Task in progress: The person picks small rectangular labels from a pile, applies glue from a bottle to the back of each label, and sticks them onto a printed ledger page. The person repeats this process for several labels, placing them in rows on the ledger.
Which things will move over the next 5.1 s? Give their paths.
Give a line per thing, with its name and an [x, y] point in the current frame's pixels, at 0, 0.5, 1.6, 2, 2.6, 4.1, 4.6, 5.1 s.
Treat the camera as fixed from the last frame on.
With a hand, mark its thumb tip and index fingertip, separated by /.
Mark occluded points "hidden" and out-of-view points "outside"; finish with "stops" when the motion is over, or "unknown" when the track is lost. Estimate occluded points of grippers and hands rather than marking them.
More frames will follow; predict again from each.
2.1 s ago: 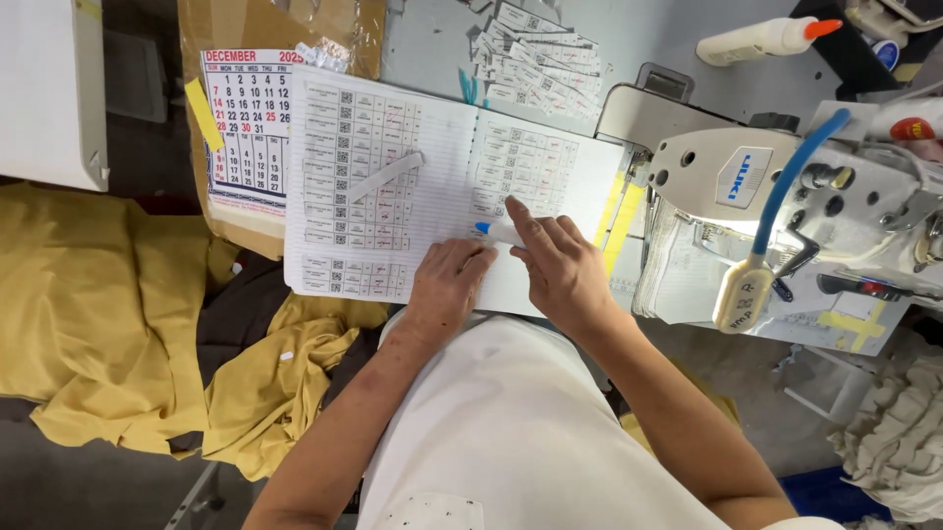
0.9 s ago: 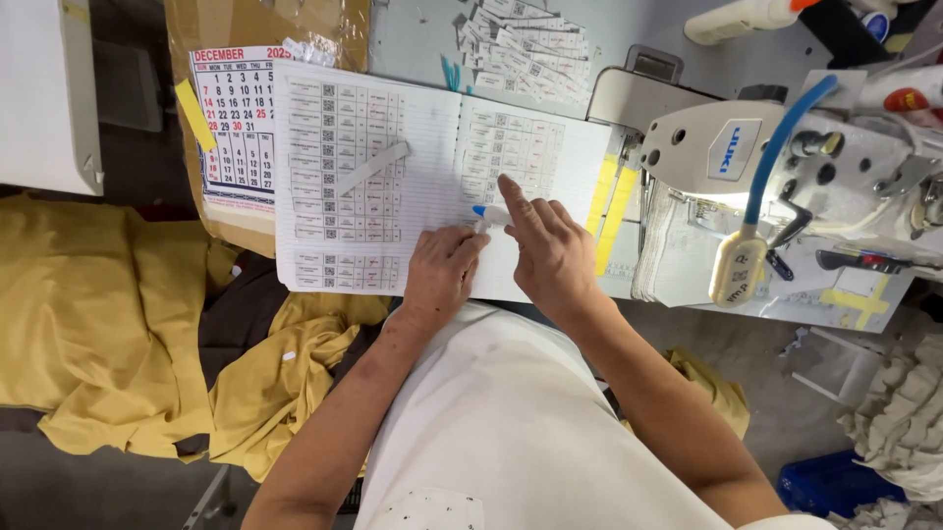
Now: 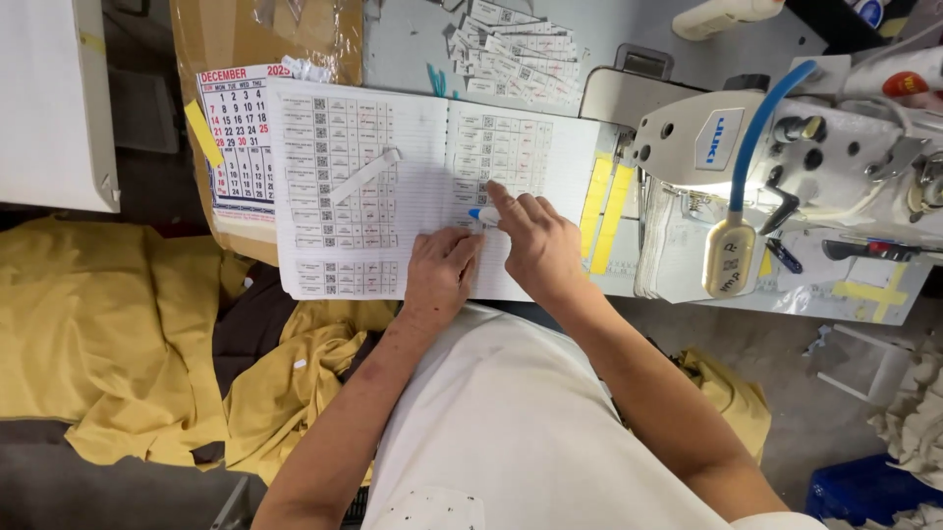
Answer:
small white glue bottle with blue tip: [491, 216] [479, 214] [480, 216] [499, 208] [476, 212] [549, 199] [555, 207] [518, 261]
left hand: [472, 245]/[482, 239] [473, 241]/[481, 238] [474, 246]/[483, 241] [477, 243]/[482, 236] [478, 257]/[481, 243] [455, 208]/[430, 181] [420, 226]/[427, 189] [444, 236]/[461, 206]
right hand: [505, 217]/[488, 186] [495, 214]/[480, 187] [501, 215]/[494, 219] [521, 206]/[517, 207] [512, 221]/[480, 216] [555, 199]/[552, 191] [566, 210]/[559, 194] [506, 221]/[508, 208]

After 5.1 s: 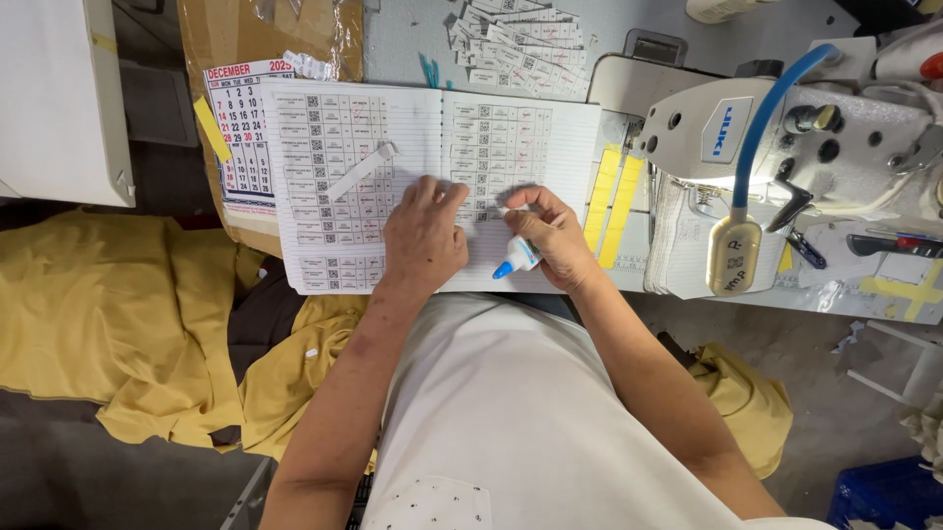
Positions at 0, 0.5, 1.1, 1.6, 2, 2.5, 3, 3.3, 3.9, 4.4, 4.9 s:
small white glue bottle with blue tip: [520, 256] [511, 260] [518, 259] [519, 259] [518, 263] [495, 254] [486, 255] [487, 253] [490, 249] [509, 253] [504, 251]
printed paper label: [488, 212] [489, 210] [482, 215] [483, 231] [481, 231] [470, 210] [469, 210] [471, 204] [482, 207] [493, 208] [488, 200]
left hand: [445, 231]/[461, 201] [451, 231]/[460, 217] [439, 232]/[477, 197] [439, 199]/[428, 174] [471, 200]/[432, 168] [433, 207]/[427, 183] [453, 201]/[437, 185] [451, 201]/[436, 182] [477, 203]/[450, 175] [471, 212]/[468, 205] [474, 201]/[467, 194]
right hand: [507, 216]/[510, 203] [503, 222]/[499, 197] [496, 225]/[492, 215] [496, 227]/[495, 218] [494, 230]/[495, 221] [484, 208]/[484, 205] [481, 210]/[481, 206] [485, 209]/[484, 190] [492, 206]/[503, 192] [512, 210]/[515, 194] [508, 209]/[520, 203]

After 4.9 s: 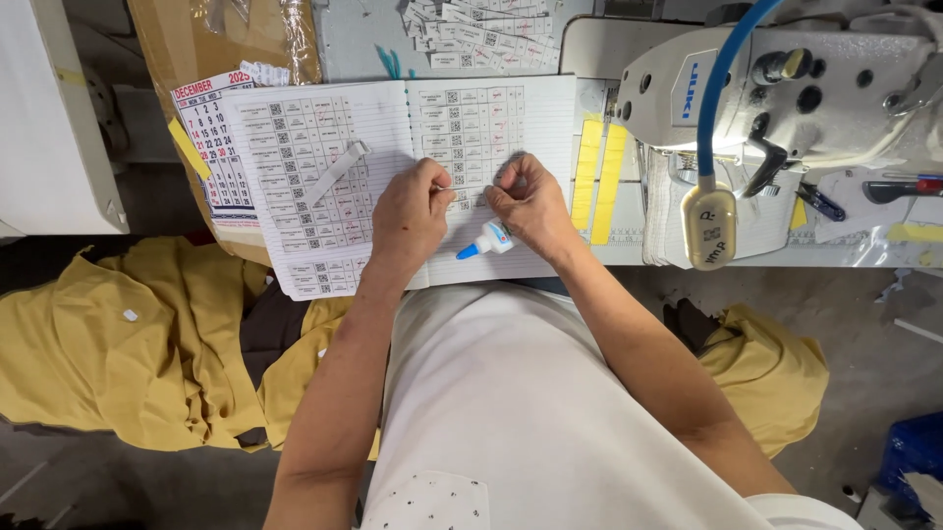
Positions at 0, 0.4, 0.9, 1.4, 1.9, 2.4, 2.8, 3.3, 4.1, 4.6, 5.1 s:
small white glue bottle with blue tip: [491, 238] [491, 239] [494, 238] [520, 250] [516, 249] [514, 248] [515, 248] [539, 241] [483, 224] [444, 210] [454, 208]
printed paper label: [467, 188] [466, 202] [464, 208] [482, 204] [472, 203] [474, 205] [476, 204] [476, 205] [470, 228] [458, 230] [457, 225]
left hand: [452, 191]/[444, 185] [440, 192]/[435, 176] [395, 188]/[396, 173] [480, 207]/[461, 201] [429, 203]/[436, 189] [440, 205]/[431, 189] [444, 202]/[426, 188] [453, 222]/[446, 227] [460, 249]/[460, 241] [454, 250]/[456, 240] [449, 245]/[437, 230]
right hand: [490, 195]/[502, 188] [489, 196]/[502, 191] [491, 193]/[503, 189] [522, 209]/[531, 208] [515, 204]/[532, 202] [513, 204]/[532, 202] [513, 204]/[533, 202] [536, 190]/[545, 202] [486, 228]/[480, 195] [448, 214]/[446, 204] [454, 208]/[458, 197]

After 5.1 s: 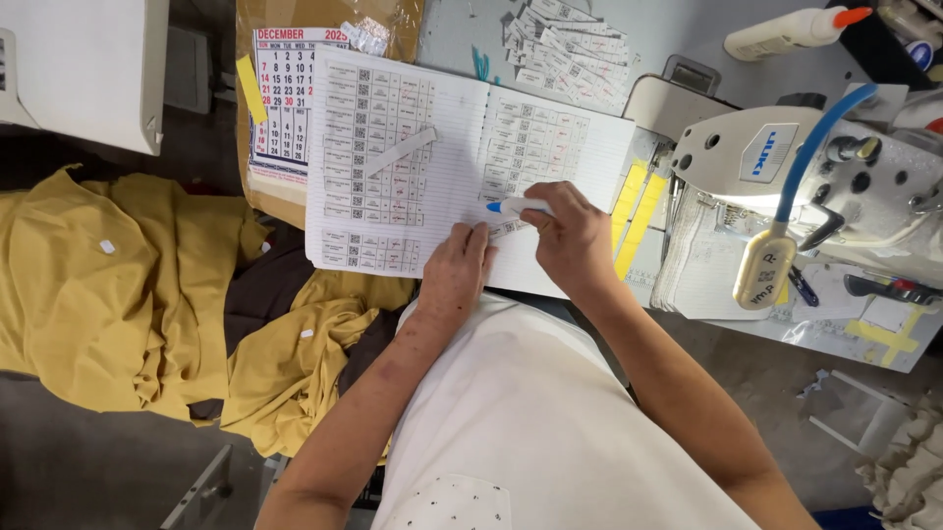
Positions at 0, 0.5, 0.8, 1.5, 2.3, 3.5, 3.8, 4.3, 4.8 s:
small white glue bottle with blue tip: [522, 208] [588, 207] [584, 211] [582, 209] [577, 208] [580, 246] [581, 253] [605, 251] [620, 268]
printed paper label: [505, 228] [520, 221] [528, 219] stops
curled white paper label: [401, 150] [401, 150] [401, 150] [401, 150] [401, 150] [422, 131] [385, 119] [400, 174] [477, 225]
left hand: [489, 246]/[483, 229] [485, 238]/[482, 239] [487, 234]/[490, 225] [489, 214]/[473, 181] [501, 215]/[469, 174] [428, 137]/[423, 141] [375, 107]/[387, 104] [404, 166]/[404, 178] [486, 220]/[489, 223]
right hand: [523, 208]/[528, 199] [604, 203]/[589, 192] [604, 207]/[589, 197] [603, 202]/[591, 198] [596, 201]/[590, 198] [600, 242]/[590, 235] [600, 251]/[589, 246] [618, 256]/[607, 239] [621, 275]/[626, 258]

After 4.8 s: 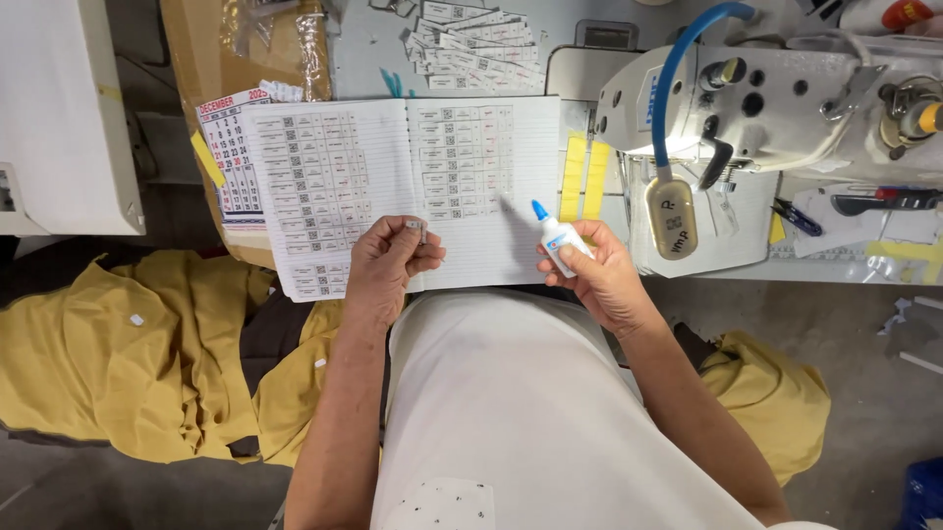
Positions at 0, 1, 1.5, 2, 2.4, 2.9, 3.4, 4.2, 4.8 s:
small white glue bottle with blue tip: [561, 243] [527, 227] [518, 241] [520, 235] [520, 261] [522, 248] [519, 235] [433, 234] [431, 259]
curled white paper label: [417, 231] [472, 318] [477, 307] [478, 305] [478, 303] [478, 304] [480, 303] [431, 314] [431, 314]
left hand: [416, 225]/[422, 227] [478, 302]/[478, 301] [486, 279]/[490, 288] [488, 277]/[488, 296] [488, 278]/[491, 286] [488, 278]/[489, 289] [490, 276]/[491, 288] [435, 283]/[439, 288] [437, 285]/[438, 291]
right hand: [561, 250]/[568, 232] [536, 238]/[530, 216] [532, 246]/[523, 232] [535, 242]/[526, 233] [543, 266]/[532, 272] [544, 252]/[533, 257] [542, 236]/[526, 235] [445, 233]/[441, 217] [445, 259]/[443, 246]

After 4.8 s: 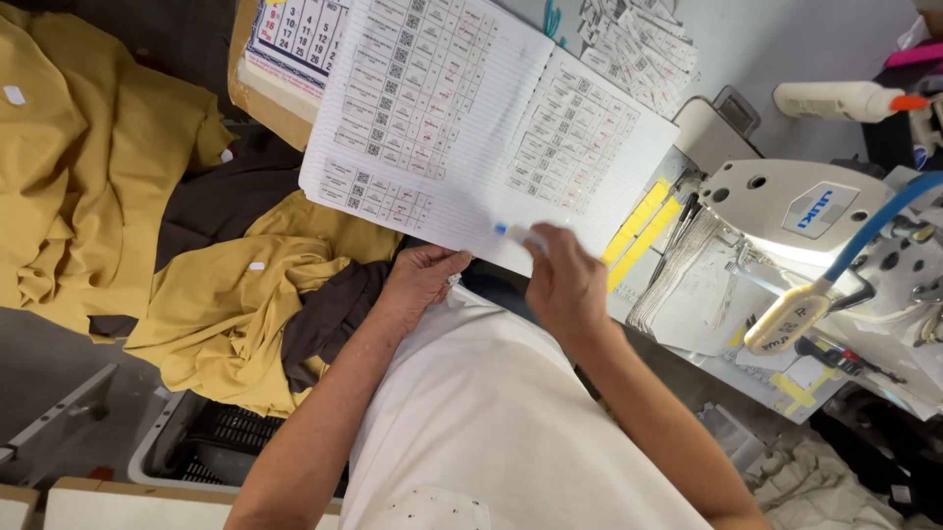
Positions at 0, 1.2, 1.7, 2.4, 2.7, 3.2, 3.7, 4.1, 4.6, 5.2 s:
small white glue bottle with blue tip: [525, 238] [510, 275] [705, 152] [739, 66] [739, 71] stops
curled white paper label: [452, 283] [454, 285] [457, 257] [510, 223] [526, 203] [572, 235] [579, 264] [572, 274] stops
left hand: [472, 256]/[466, 262] [477, 255]/[471, 259] [469, 264]/[469, 250] [512, 231]/[527, 222] [536, 206]/[523, 216] [563, 239]/[551, 251] [578, 266]/[573, 268] [569, 273]/[565, 270] [580, 280]/[570, 277] [578, 264]/[564, 279]
right hand: [531, 244]/[533, 229] [516, 280]/[517, 266] [682, 175]/[690, 140] [720, 72]/[756, 63] [711, 73]/[776, 74] [579, 255]/[590, 211] [608, 262]/[607, 243] [584, 278]/[593, 244] [589, 279]/[592, 257] [583, 281]/[591, 248]

